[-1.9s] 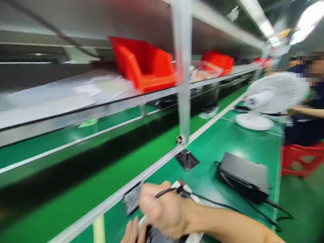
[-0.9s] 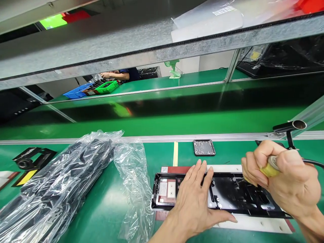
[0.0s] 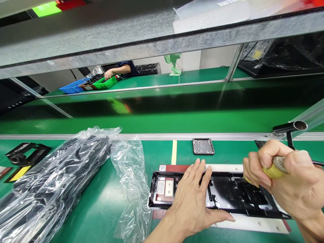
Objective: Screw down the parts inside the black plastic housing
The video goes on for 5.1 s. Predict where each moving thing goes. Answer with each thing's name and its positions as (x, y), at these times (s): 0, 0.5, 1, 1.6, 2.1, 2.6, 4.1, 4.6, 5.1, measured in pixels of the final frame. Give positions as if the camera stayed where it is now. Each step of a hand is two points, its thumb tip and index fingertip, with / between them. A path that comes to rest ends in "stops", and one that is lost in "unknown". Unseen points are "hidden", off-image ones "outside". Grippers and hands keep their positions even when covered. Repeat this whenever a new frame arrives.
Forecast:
yellow corded electric screwdriver: (274, 169) (273, 170) (273, 170) (273, 170) (274, 170) (275, 170) hidden (284, 178) (272, 170)
right hand: (284, 146)/(268, 168) (282, 148)/(270, 170) (279, 148)/(268, 171) (280, 148)/(269, 170) (281, 146)/(269, 169) (284, 146)/(270, 170) (284, 155)/(267, 170) (283, 150)/(268, 174) (277, 145)/(267, 170)

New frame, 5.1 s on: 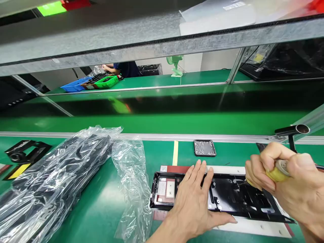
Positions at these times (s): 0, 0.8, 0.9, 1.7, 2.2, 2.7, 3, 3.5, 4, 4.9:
right hand: (282, 148)/(271, 172) (281, 148)/(270, 171) (282, 148)/(271, 171) (279, 150)/(270, 173) (279, 151)/(270, 172) (277, 153)/(269, 173) (276, 153)/(268, 172) (278, 155)/(268, 173) (292, 154)/(276, 174) (285, 153)/(277, 178)

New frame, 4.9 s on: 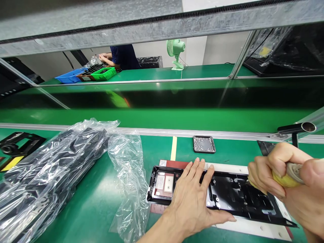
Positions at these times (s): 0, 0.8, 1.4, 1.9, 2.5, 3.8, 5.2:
yellow corded electric screwdriver: (285, 178) (278, 174) (278, 174) (277, 174) (277, 173) (277, 175) (278, 172)
right hand: (296, 152)/(283, 179) (286, 150)/(275, 172) (286, 151)/(277, 173) (284, 150)/(277, 174) (283, 147)/(274, 173) (285, 150)/(275, 175) (287, 146)/(277, 172)

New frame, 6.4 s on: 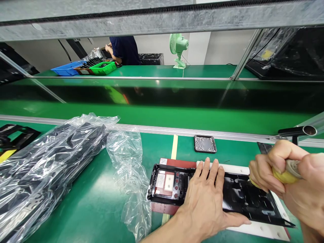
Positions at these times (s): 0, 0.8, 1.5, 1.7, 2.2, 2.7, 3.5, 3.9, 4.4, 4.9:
right hand: (296, 147)/(283, 174) (294, 147)/(283, 173) (296, 148)/(283, 174) (296, 147)/(283, 175) (297, 147)/(283, 174) (296, 148)/(282, 175) (296, 149)/(284, 178) (296, 149)/(284, 177) (297, 150)/(285, 178) (300, 153)/(286, 180)

